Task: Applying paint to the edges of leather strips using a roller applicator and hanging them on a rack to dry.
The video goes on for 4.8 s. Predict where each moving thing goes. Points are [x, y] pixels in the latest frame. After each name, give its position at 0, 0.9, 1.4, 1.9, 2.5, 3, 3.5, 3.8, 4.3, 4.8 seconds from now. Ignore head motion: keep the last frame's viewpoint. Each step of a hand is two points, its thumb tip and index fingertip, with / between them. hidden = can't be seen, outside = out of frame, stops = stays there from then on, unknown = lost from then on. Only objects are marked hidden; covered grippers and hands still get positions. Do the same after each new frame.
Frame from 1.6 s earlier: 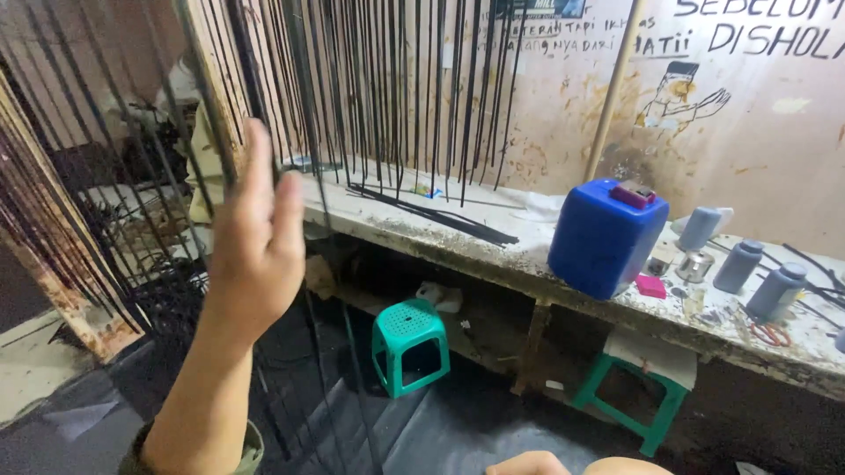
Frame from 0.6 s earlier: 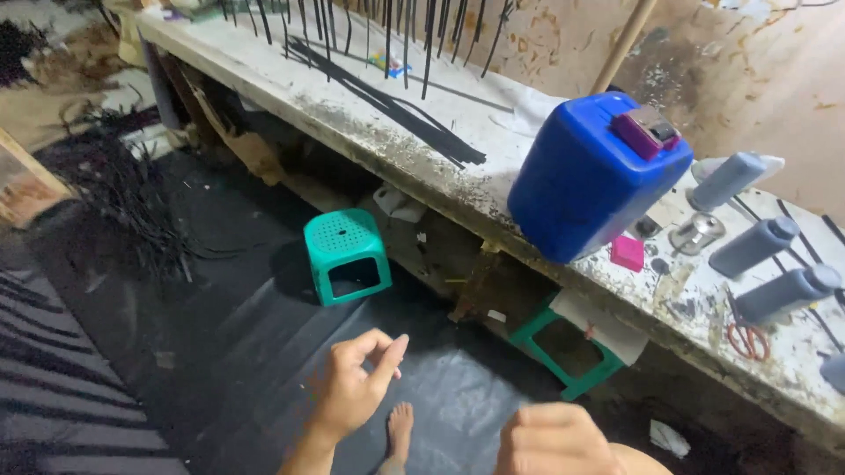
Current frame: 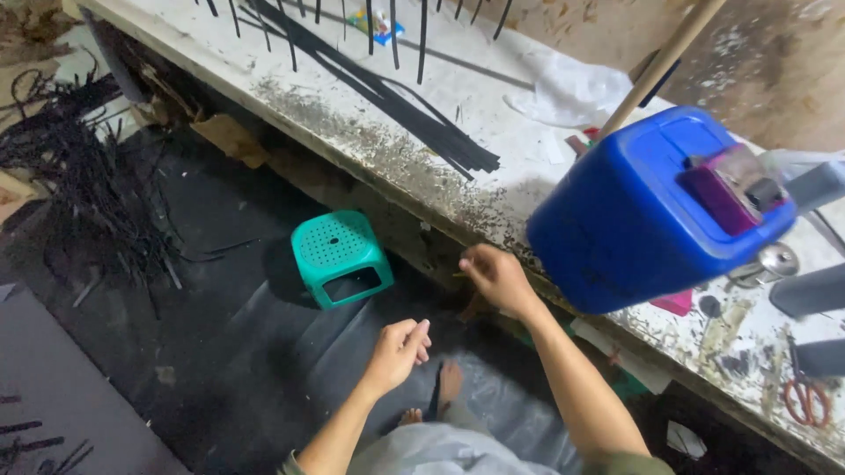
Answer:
long black leather strip: hidden hidden [368, 31] [359, 77] [404, 76] [517, 15] [354, 41] [460, 123] [511, 34] [753, 74]
left hand: [428, 325]/[426, 351] [418, 227]/[419, 225] [442, 114]/[445, 98] [394, 198]/[388, 194] [450, 148]/[461, 130] [535, 19]/[533, 9] outside [441, 129]/[446, 128] outside/[449, 3] [709, 100]/[716, 94]
right hand: [461, 266]/[463, 265] [467, 191]/[471, 186] [466, 122]/[468, 123] [402, 187]/[417, 181] [459, 151]/[460, 154] [445, 121]/[453, 93] [476, 136]/[474, 146] [475, 148]/[489, 165] [647, 215]/[637, 195] [736, 122]/[745, 126]

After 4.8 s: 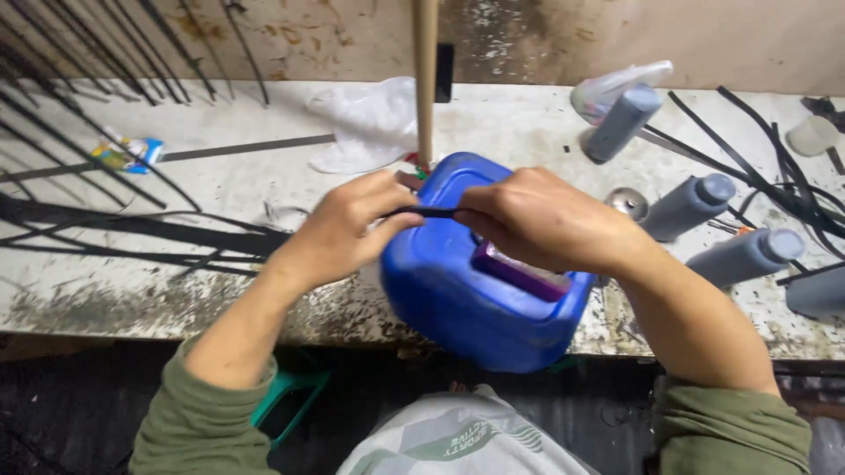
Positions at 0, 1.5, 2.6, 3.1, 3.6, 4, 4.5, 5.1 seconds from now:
long black leather strip: [430, 212] [531, 202] [486, 165] stops
left hand: [422, 220]/[428, 206] [500, 211]/[503, 208] [538, 236]/[540, 237] [541, 237]/[543, 240] [534, 236]/[545, 238] [537, 240]/[549, 244] stops
right hand: [468, 225]/[480, 223] [548, 240]/[547, 240] [594, 252]/[592, 250] [562, 250]/[566, 249] [614, 282]/[614, 281] [583, 259]/[585, 246] [586, 259]/[590, 263] [621, 282]/[624, 271]

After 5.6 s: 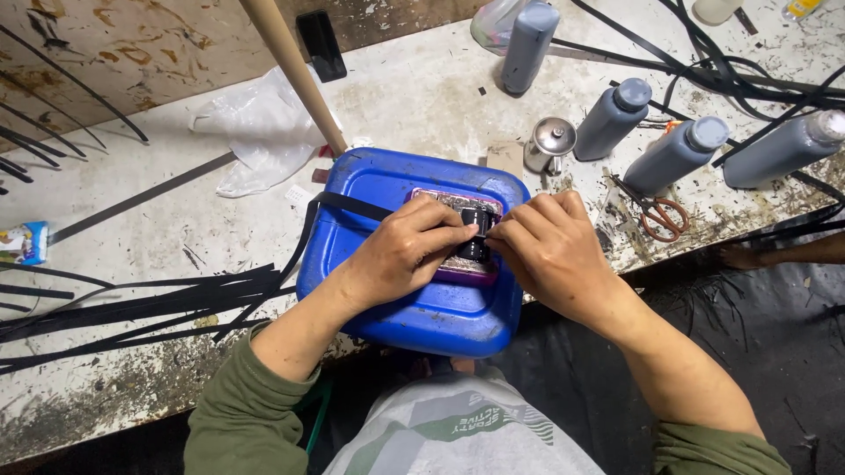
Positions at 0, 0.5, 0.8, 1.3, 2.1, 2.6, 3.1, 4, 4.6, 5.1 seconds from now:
long black leather strip: [343, 202] [349, 201] [348, 200] [347, 199] [359, 200] [366, 207] [492, 242] [477, 240] [505, 245] [497, 241]
right hand: [492, 234]/[500, 237] [562, 253]/[562, 253] [553, 252]/[554, 244] [492, 238]/[499, 241] [543, 252]/[546, 240] [504, 241]/[508, 243] [567, 260]/[584, 266] [495, 237]/[502, 242] [567, 259]/[585, 267] [517, 247]/[515, 230]

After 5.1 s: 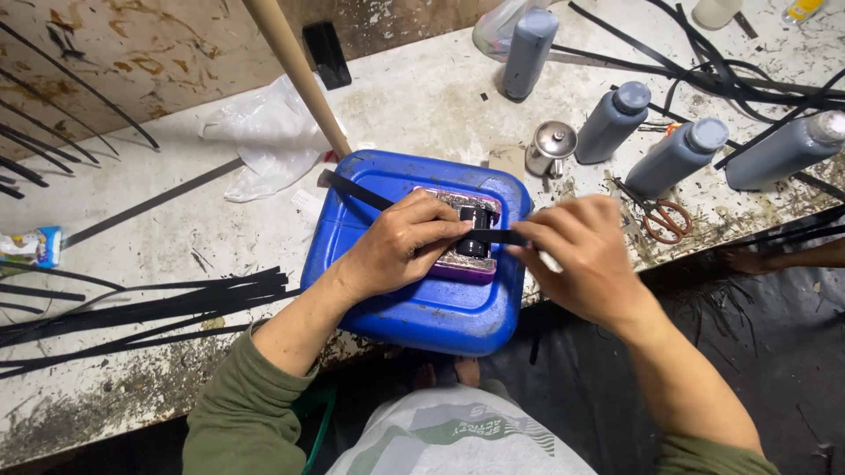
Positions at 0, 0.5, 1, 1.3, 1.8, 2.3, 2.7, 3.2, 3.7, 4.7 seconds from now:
long black leather strip: [499, 236] [481, 233] [512, 243] [503, 237] [480, 235] [511, 244] [523, 244] [479, 234] [513, 242] [481, 230]
right hand: [519, 242]/[517, 225] [497, 232]/[501, 235] [574, 259]/[575, 259] [536, 250]/[538, 233] [488, 232]/[494, 234] [553, 252]/[556, 248] [570, 255]/[579, 257] [482, 232]/[486, 233] [546, 248]/[549, 245] [489, 230]/[495, 230]

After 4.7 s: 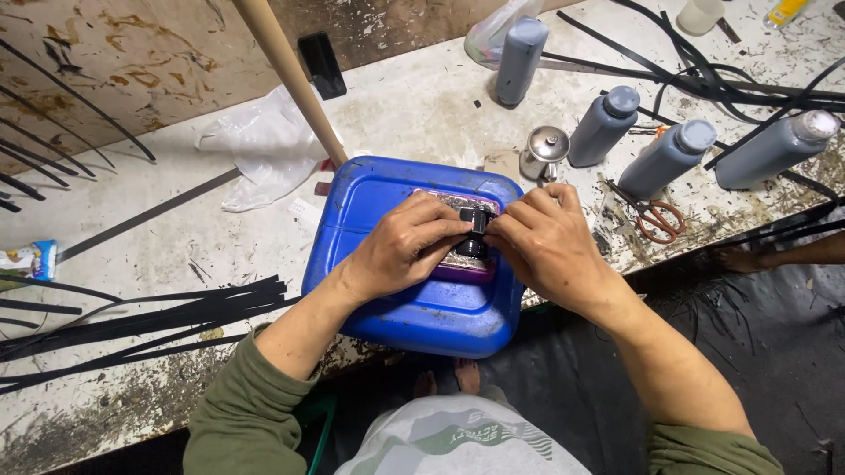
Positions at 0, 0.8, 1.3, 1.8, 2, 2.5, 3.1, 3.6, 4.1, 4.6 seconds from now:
long black leather strip: [481, 232] [524, 244] [534, 243] [543, 244] [553, 255] [544, 356] outside outside outside outside
left hand: [458, 238]/[470, 234] [456, 236]/[478, 234] [456, 226]/[488, 231] [443, 247]/[507, 221] [476, 261]/[475, 252] [526, 346]/[505, 362] outside outside outside outside
right hand: [489, 232]/[494, 232] [564, 246]/[565, 248] [583, 248]/[583, 250] [585, 256]/[598, 260] [588, 284]/[596, 284] [559, 381]/[566, 385] outside outside outside unknown

